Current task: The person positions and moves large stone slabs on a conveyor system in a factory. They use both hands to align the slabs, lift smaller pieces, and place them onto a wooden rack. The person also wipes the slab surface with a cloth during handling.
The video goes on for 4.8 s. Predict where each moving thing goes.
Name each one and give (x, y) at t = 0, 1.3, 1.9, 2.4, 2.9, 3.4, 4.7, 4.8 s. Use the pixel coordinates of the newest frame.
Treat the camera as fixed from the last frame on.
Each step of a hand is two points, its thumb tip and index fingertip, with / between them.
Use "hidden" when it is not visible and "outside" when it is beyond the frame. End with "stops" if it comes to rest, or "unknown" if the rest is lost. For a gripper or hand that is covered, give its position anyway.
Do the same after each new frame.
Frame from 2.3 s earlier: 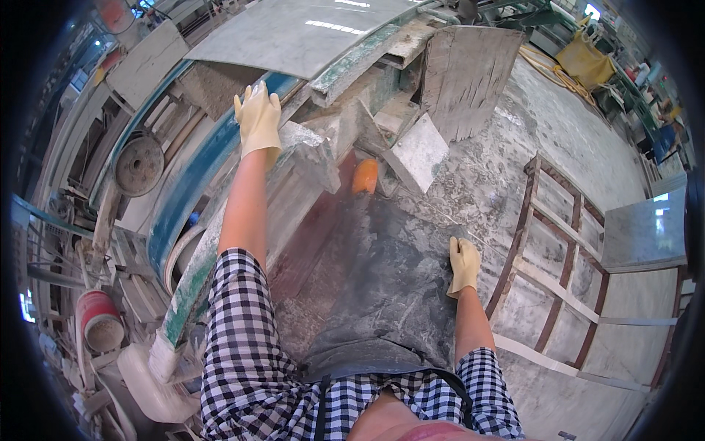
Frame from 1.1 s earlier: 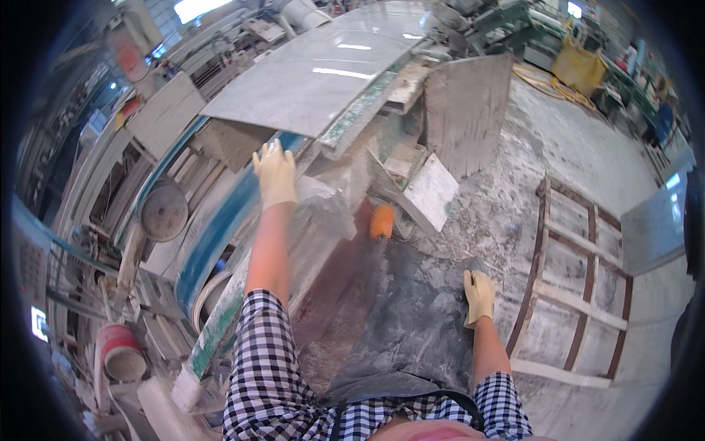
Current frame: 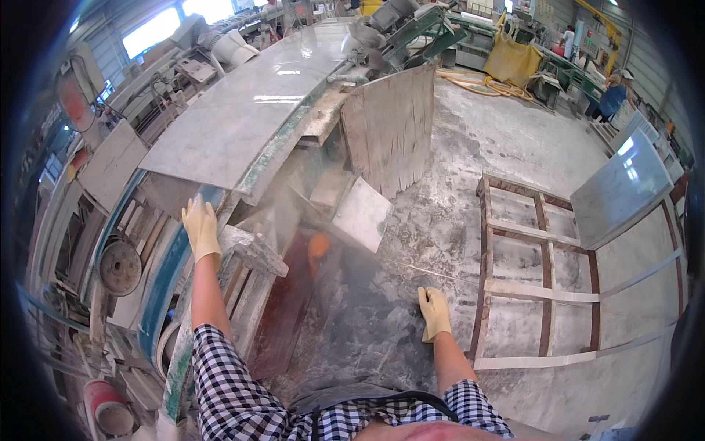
small white cloth: (196, 203) (195, 198) (183, 199) (192, 199) (200, 197) (199, 200) hidden hidden
left hand: (206, 203)/(198, 194) (204, 197)/(197, 185) (190, 197)/(185, 186) (199, 200)/(193, 188) (209, 198)/(200, 187) (209, 200)/(203, 191) unknown
right hand: (420, 288)/(424, 299) (404, 293)/(409, 300) (406, 297)/(405, 303) (407, 295)/(407, 301) (408, 294)/(410, 301) (409, 295)/(412, 302) stops

